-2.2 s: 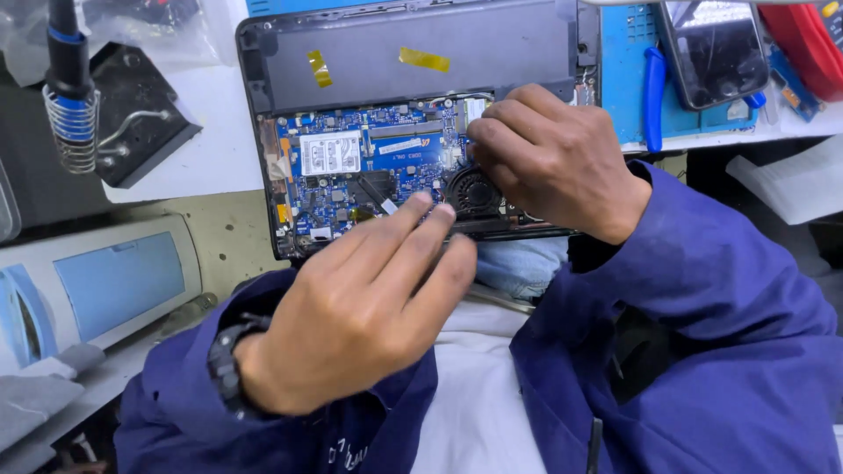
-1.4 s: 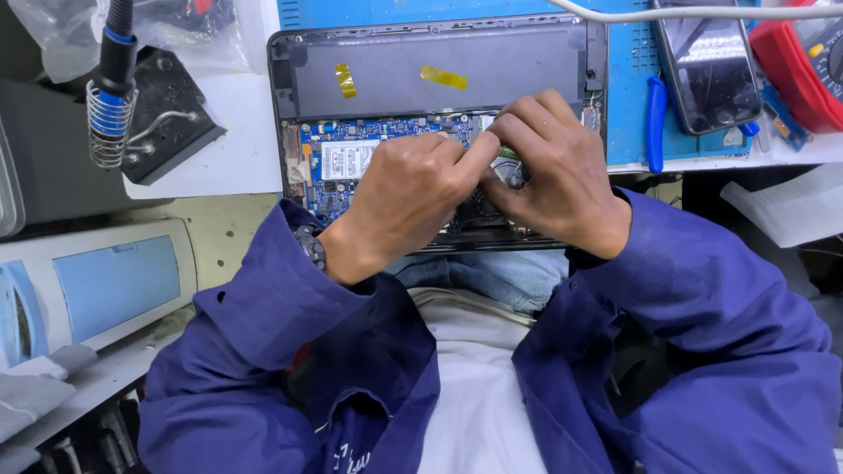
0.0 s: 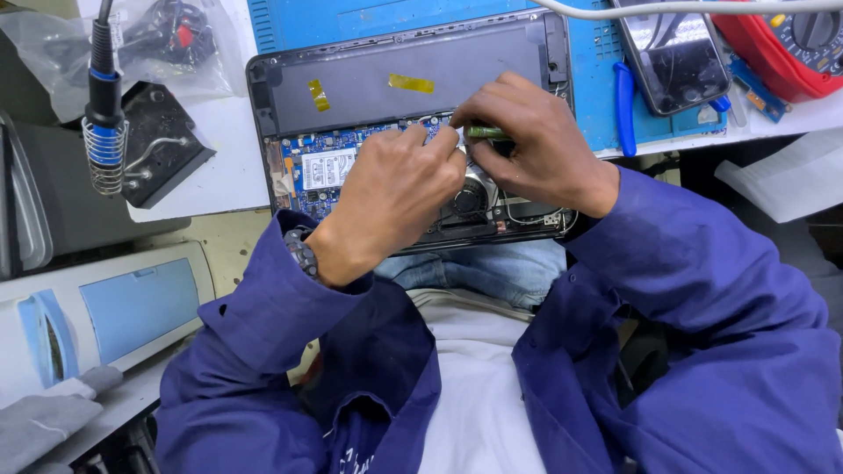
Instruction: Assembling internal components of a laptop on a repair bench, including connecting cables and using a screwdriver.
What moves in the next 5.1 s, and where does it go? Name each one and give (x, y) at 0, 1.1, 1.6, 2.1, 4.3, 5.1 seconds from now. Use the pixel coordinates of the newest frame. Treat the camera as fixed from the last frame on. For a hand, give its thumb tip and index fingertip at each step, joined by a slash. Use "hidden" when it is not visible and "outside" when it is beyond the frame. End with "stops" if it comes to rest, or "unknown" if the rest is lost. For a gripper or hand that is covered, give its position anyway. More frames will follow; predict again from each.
right hand: (482, 134)/(460, 128) (473, 134)/(459, 129) (472, 140)/(460, 134) (466, 127)/(449, 124) (457, 134)/(446, 132) (459, 130)/(445, 132)

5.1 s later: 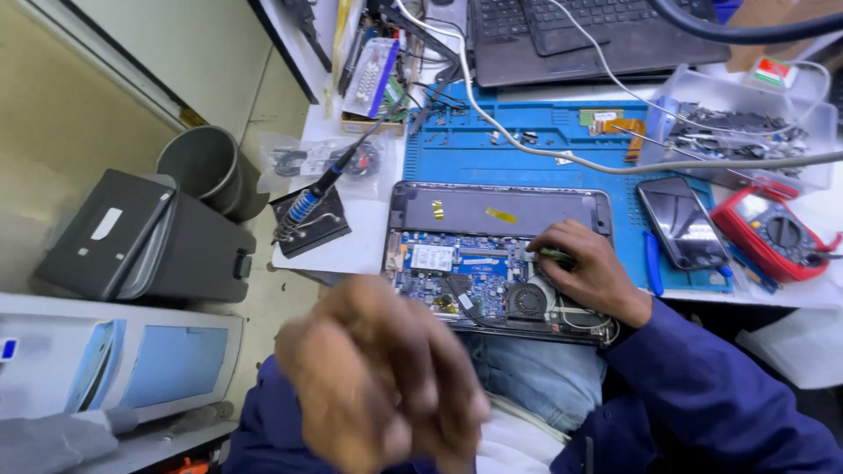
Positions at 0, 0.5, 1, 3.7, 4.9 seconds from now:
small green screwdriver: (555, 254) (558, 258) (559, 260) (570, 260) (681, 274)
right hand: (541, 257)/(531, 255) (544, 260)/(537, 258) (544, 257)/(534, 254) (557, 264)/(547, 252) (654, 259)/(639, 248)

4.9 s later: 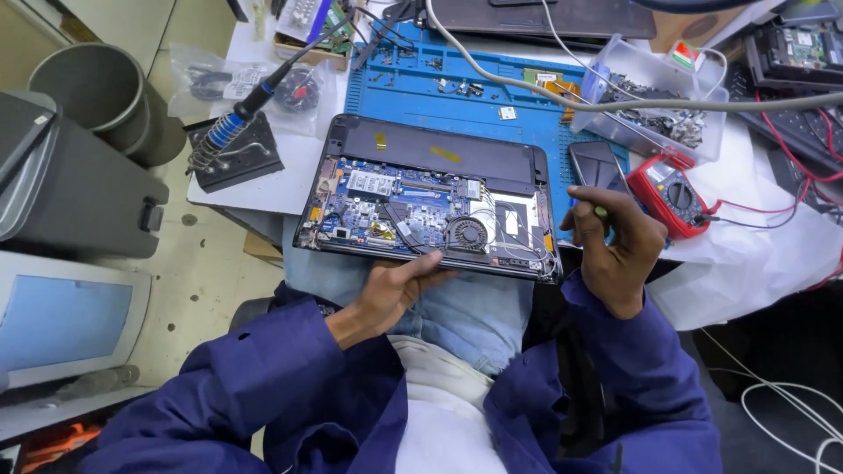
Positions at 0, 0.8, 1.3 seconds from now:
open black laptop with exposed motherboard: (432, 198) (383, 271) (110, 267)
small green screwdriver: (601, 212) (637, 198) (587, 191)
left hand: (435, 261)/(437, 251) (370, 321)/(377, 328) (163, 338)/(175, 322)
right hand: (579, 198)/(567, 188) (619, 183)/(611, 178) (571, 181)/(563, 175)

